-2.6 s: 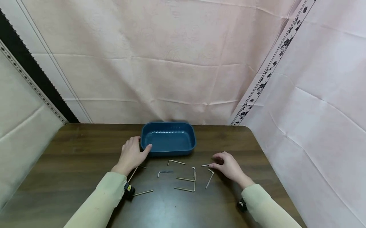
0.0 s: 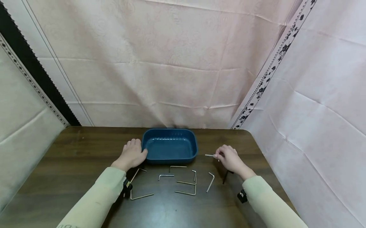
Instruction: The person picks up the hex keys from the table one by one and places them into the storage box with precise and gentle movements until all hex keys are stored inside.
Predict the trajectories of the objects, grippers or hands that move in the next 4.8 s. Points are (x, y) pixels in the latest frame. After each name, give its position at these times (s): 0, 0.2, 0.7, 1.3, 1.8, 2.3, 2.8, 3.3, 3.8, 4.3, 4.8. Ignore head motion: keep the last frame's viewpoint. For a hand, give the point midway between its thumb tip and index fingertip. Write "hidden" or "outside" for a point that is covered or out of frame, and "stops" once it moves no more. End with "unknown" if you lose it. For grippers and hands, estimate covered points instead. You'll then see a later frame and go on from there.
silver hex key: (212, 156) (205, 148) (176, 144) (169, 151) stops
right hand: (214, 157) (207, 149) (178, 145) (171, 151) (171, 154) (174, 147) (208, 152) (225, 170) (225, 175) stops

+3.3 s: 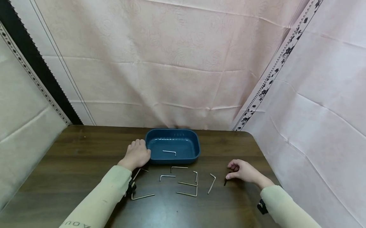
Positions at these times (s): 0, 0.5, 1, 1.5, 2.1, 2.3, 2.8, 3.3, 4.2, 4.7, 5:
black hex key: (228, 177) (227, 177) (224, 175) (224, 176) (224, 170) (222, 163) (204, 147) (177, 143) (171, 149) stops
right hand: (226, 172) (227, 177) (227, 176) (227, 176) (227, 171) (225, 165) (205, 148) (180, 144) (174, 150) (173, 148) (179, 141)

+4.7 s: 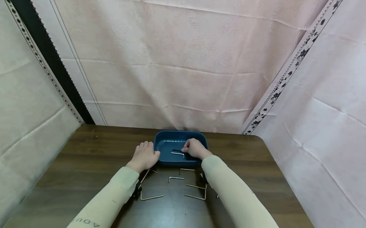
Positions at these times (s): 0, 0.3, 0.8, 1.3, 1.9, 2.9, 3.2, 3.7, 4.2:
silver hex key: (221, 188) (221, 188) (221, 188) (222, 187) (221, 185) (215, 180) (215, 177) (214, 154) (185, 145)
right hand: (182, 150) (188, 143) (210, 157) (218, 180) (216, 183) (218, 181) (217, 179) (216, 157) (188, 147)

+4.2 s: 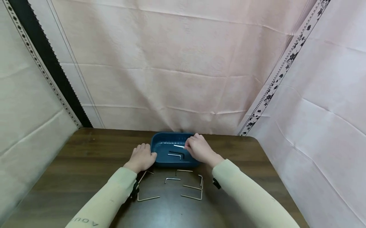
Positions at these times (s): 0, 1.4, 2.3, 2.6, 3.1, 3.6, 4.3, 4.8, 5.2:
small silver hex key: (201, 180) (201, 180) (201, 180) (201, 180) (201, 180) (202, 179) (202, 182) (202, 181) (202, 170)
right hand: (184, 148) (179, 150) (191, 155) (195, 165) (199, 175) (199, 177) (197, 178) (197, 177) (198, 166)

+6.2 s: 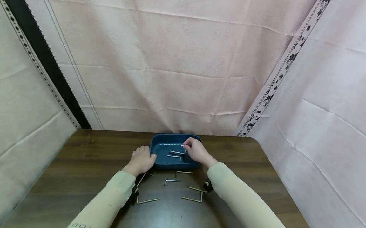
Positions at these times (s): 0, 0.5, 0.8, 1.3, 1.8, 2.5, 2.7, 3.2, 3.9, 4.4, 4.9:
small silver hex key: (185, 150) (184, 154) (186, 156) stops
long brass-colored hex key: (197, 189) (197, 189) (197, 189) (197, 189) (197, 189) (197, 189) (198, 188) (199, 187) (201, 183) (202, 181) (202, 178)
right hand: (183, 146) (183, 153) (184, 154) (181, 149) (190, 153) (201, 179) (201, 185) (201, 185) (202, 183) (203, 182) (205, 178)

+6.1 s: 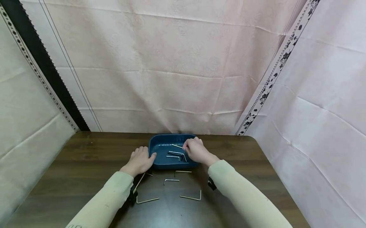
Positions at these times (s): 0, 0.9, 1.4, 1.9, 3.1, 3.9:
long brass-colored hex key: (192, 198) (192, 198) (192, 198) (192, 198) (191, 196) (191, 191)
right hand: (182, 149) (183, 153) (181, 149) (189, 159) (192, 195) (193, 190)

